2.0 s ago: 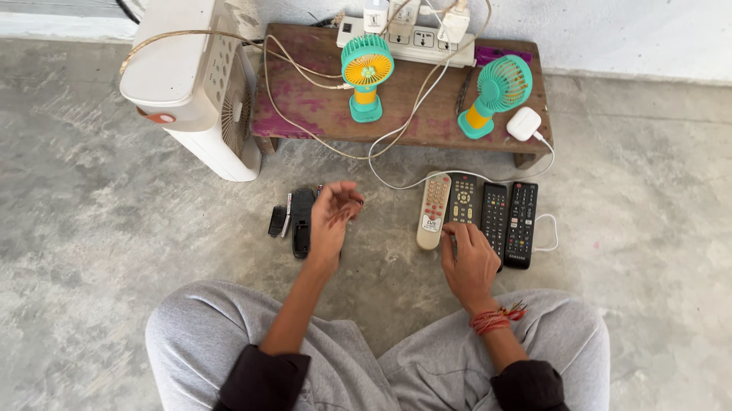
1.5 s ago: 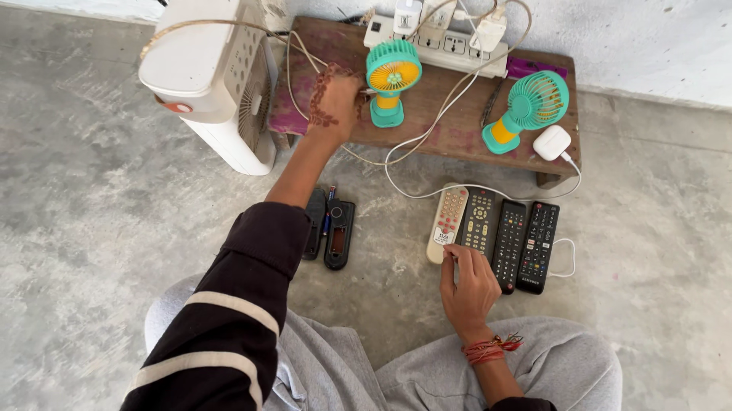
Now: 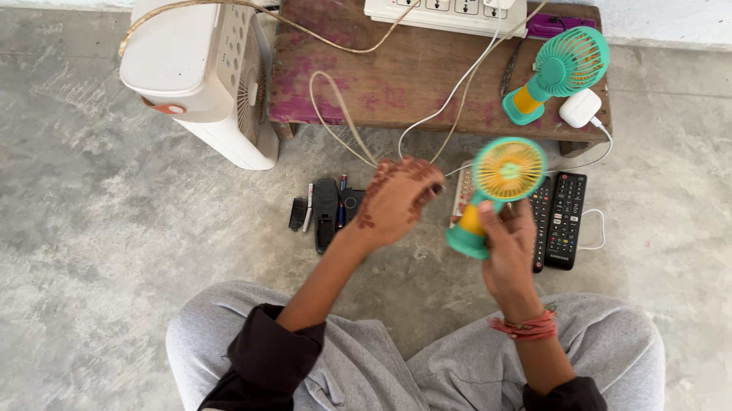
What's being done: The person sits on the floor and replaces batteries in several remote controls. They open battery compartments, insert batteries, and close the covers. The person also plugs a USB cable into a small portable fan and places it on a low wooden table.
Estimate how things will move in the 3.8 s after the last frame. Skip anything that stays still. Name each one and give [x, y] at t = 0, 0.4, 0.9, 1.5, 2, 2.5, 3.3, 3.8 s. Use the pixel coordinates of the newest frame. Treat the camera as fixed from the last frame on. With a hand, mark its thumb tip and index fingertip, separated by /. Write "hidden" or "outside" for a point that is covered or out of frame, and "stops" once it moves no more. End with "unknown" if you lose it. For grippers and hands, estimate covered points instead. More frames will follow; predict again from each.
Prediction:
teal and yellow mini fan: [494, 192] [612, 206] [644, 173] [634, 174] stops
teal and yellow mini fan: [557, 73] [557, 73] [557, 73] [557, 73] [557, 73] [546, 81] [537, 132] [472, 160]
beige USB cable: [360, 154] [356, 156] [355, 158] [352, 155] [346, 152] [345, 153] [354, 153] [355, 156]
left hand: [432, 192]/[442, 179] [416, 177]/[426, 166] [429, 185]/[424, 177] [427, 180]/[423, 173] [425, 175]/[424, 168] [428, 171]/[426, 166] [433, 180]/[440, 176] [438, 184]/[441, 187]
right hand: [485, 205]/[495, 179] [590, 209]/[619, 194] [618, 178]/[670, 167] [608, 197]/[659, 182] [541, 128]/[591, 84] [514, 112]/[534, 96] [492, 159]/[509, 141] [450, 199]/[463, 167]

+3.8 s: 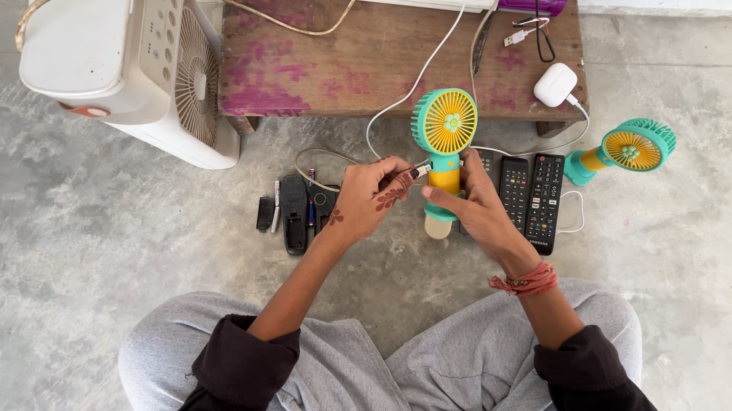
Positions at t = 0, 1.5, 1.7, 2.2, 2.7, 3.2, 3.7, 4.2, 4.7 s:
teal and yellow mini fan: [444, 148] [436, 168] [432, 172] [434, 178] [420, 167] [379, 49] [379, 35] stops
beige USB cable: [318, 150] [321, 155] [320, 156] [319, 155] [305, 152] [306, 80] [261, 96] stops
left hand: [411, 175]/[415, 178] [415, 186]/[415, 194] [411, 188]/[412, 194] [406, 196]/[411, 202] [389, 180]/[396, 182] [325, 123]/[299, 88] [335, 120]/[319, 92] [340, 126]/[330, 100] [342, 126]/[330, 99]
right hand: [425, 191]/[438, 154] [445, 178]/[435, 166] [440, 182]/[431, 173] [442, 187]/[431, 177] [429, 178]/[423, 164] [382, 75]/[395, 31] [382, 60]/[392, 19] [380, 75]/[392, 39] [365, 69]/[385, 31]

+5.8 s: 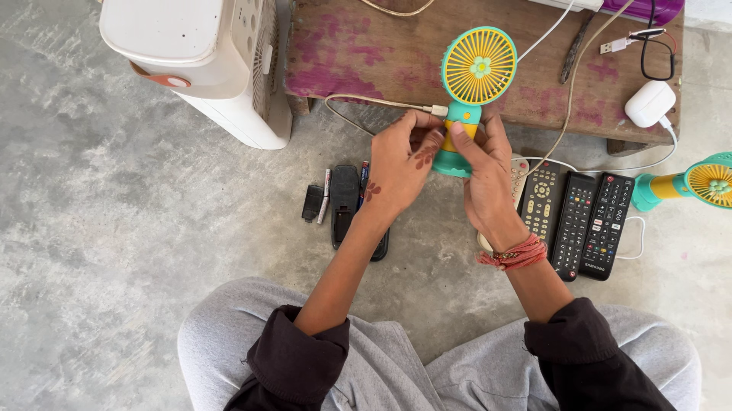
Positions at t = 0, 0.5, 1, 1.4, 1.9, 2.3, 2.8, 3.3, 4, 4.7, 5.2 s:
teal and yellow mini fan: [471, 97] [478, 113] [485, 113] [487, 113] [487, 114] [486, 112] [483, 89] [469, 67] [472, 45] [481, 48] [484, 52]
left hand: [440, 132]/[439, 126] [455, 161]/[445, 139] [461, 163]/[438, 148] [462, 162]/[438, 149] [462, 163]/[439, 149] [463, 161]/[440, 147] [449, 129]/[432, 127] [451, 135]/[435, 114] [449, 133]/[427, 103] [448, 136]/[433, 108] [443, 147]/[440, 129]
right hand: [460, 128]/[467, 101] [477, 133]/[473, 115] [483, 133]/[472, 115] [488, 134]/[475, 112] [486, 134]/[475, 116] [487, 132]/[473, 114] [477, 108]/[474, 88] [469, 82]/[461, 70] [468, 61]/[477, 30] [467, 80]/[489, 41] [502, 145]/[519, 122]

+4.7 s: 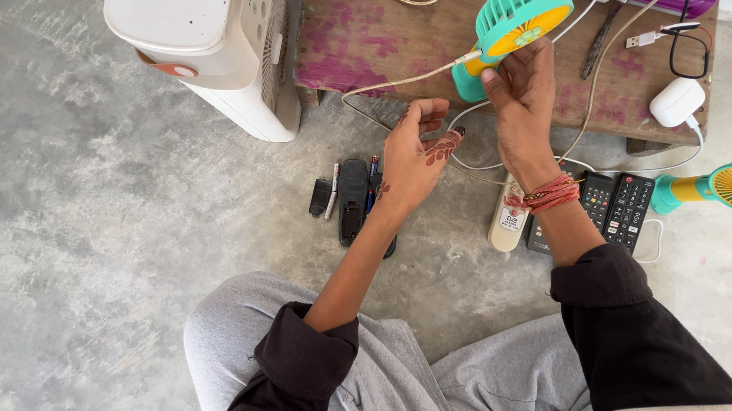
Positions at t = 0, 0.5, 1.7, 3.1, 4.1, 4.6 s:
small black remote control: [390, 245] [390, 245] [421, 222] [443, 249] stops
blue battery: [369, 200] [369, 200] [369, 200] [369, 200] [466, 252] [471, 257]
left hand: [461, 134]/[446, 105] [455, 146]/[453, 127] [423, 231]/[402, 192] [451, 252]/[448, 247] [450, 256]/[445, 248] [456, 246]/[456, 238]
right hand: [483, 76]/[507, 36] [517, 144]/[535, 121] [465, 259]/[468, 240] [470, 253]/[477, 237] [472, 253]/[466, 239] [477, 255]/[471, 235]

